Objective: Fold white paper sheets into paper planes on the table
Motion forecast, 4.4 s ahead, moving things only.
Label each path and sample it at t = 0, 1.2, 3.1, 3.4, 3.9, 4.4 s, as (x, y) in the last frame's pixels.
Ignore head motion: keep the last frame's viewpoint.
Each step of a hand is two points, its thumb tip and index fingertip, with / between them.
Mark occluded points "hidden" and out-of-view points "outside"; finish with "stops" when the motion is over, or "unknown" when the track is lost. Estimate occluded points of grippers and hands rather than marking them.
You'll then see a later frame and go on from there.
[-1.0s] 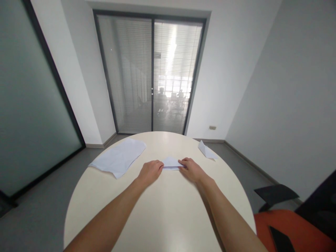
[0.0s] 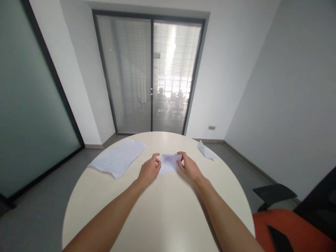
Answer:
left hand: (158, 163)/(159, 155) (164, 168)/(166, 164) (170, 180)/(175, 178) (170, 178)/(174, 175) (170, 176)/(172, 173) (168, 178)/(167, 171)
right hand: (178, 161)/(177, 154) (170, 174)/(166, 169) (177, 165)/(174, 162) (177, 167)/(173, 166) (176, 169)/(171, 168) (173, 173)/(170, 173)

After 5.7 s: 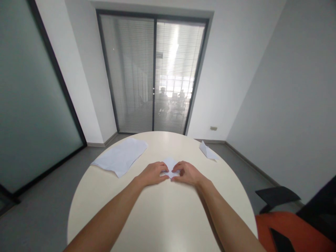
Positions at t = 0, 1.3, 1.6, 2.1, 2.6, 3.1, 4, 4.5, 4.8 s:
folded white paper sheet: (170, 168) (170, 169) (171, 170) (171, 171) (171, 171) (172, 173) (172, 177) (175, 176) (175, 176)
left hand: (168, 177)/(169, 173) (165, 170)/(166, 170) (165, 167)/(166, 168) (165, 166)/(166, 167) (164, 168)/(168, 161) (165, 169)/(170, 170) (168, 171)/(169, 171) stops
right hand: (172, 181)/(172, 173) (176, 169)/(175, 171) (177, 168)/(176, 170) (177, 166)/(175, 166) (177, 165)/(176, 166) (177, 166)/(176, 166) (175, 171)/(170, 167) (181, 169)/(179, 168) (181, 168)/(179, 167)

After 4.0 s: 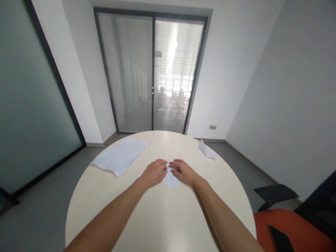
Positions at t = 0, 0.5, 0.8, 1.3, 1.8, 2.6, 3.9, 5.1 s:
folded white paper sheet: (170, 176) (173, 175) (174, 175) (173, 174) (172, 175) (171, 168) (170, 169) (171, 166)
left hand: (166, 171)/(168, 170) (167, 171)/(171, 169) (167, 172)/(170, 169) (166, 174)/(168, 169) (166, 174)/(168, 167) (165, 161)/(166, 161) (159, 167)/(164, 169) (165, 169)/(166, 171)
right hand: (173, 171)/(168, 166) (180, 168)/(178, 167) (180, 167)/(177, 166) (181, 166)/(179, 167) (180, 165)/(179, 166) (175, 164)/(173, 160) (180, 173)/(173, 171) (179, 169)/(176, 165)

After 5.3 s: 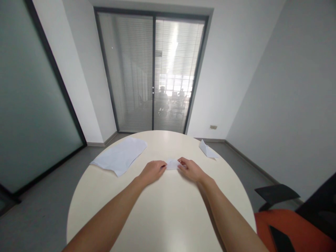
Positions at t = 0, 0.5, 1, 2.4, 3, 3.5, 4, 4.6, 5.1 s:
left hand: (165, 167)/(168, 167) (163, 168)/(169, 160) (166, 168)/(171, 167) (168, 169)/(170, 169) (167, 170)/(170, 169) (167, 170)/(171, 169) (168, 171)/(170, 170) (167, 174)/(169, 170) (167, 174)/(171, 165)
right hand: (179, 167)/(177, 163) (178, 165)/(173, 160) (178, 166)/(173, 162) (171, 169)/(168, 161) (178, 169)/(174, 166) (183, 165)/(181, 164) (173, 171)/(169, 168) (179, 172)/(176, 163) (179, 171)/(176, 163)

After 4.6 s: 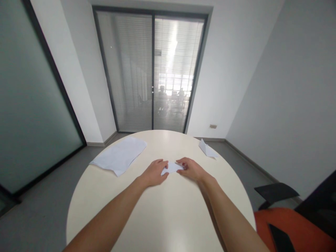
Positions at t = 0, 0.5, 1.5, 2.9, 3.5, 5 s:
left hand: (167, 174)/(168, 169) (167, 173)/(171, 164) (168, 170)/(170, 168) (165, 169)/(166, 170) (165, 166)/(165, 167) (162, 160)/(164, 155)
right hand: (179, 171)/(176, 162) (179, 170)/(176, 163) (174, 171)/(170, 168) (174, 169)/(171, 168) (174, 168)/(171, 165) (176, 161)/(171, 159)

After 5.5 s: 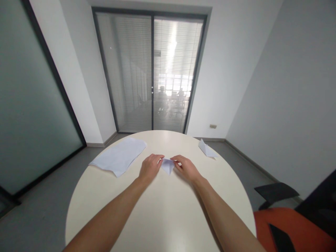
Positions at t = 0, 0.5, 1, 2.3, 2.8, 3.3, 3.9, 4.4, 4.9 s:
left hand: (162, 160)/(164, 158) (164, 166)/(167, 165) (166, 171)/(169, 172) (168, 177)/(169, 166) (168, 178)/(169, 169) (167, 177)/(169, 163) (165, 165)/(167, 155) (165, 161)/(166, 161) (166, 160)/(168, 159)
right hand: (175, 163)/(170, 161) (177, 166)/(172, 164) (179, 167)/(171, 167) (170, 179)/(166, 166) (170, 181)/(166, 167) (170, 178)/(168, 163) (171, 167)/(170, 155) (171, 162)/(170, 161) (172, 160)/(170, 159)

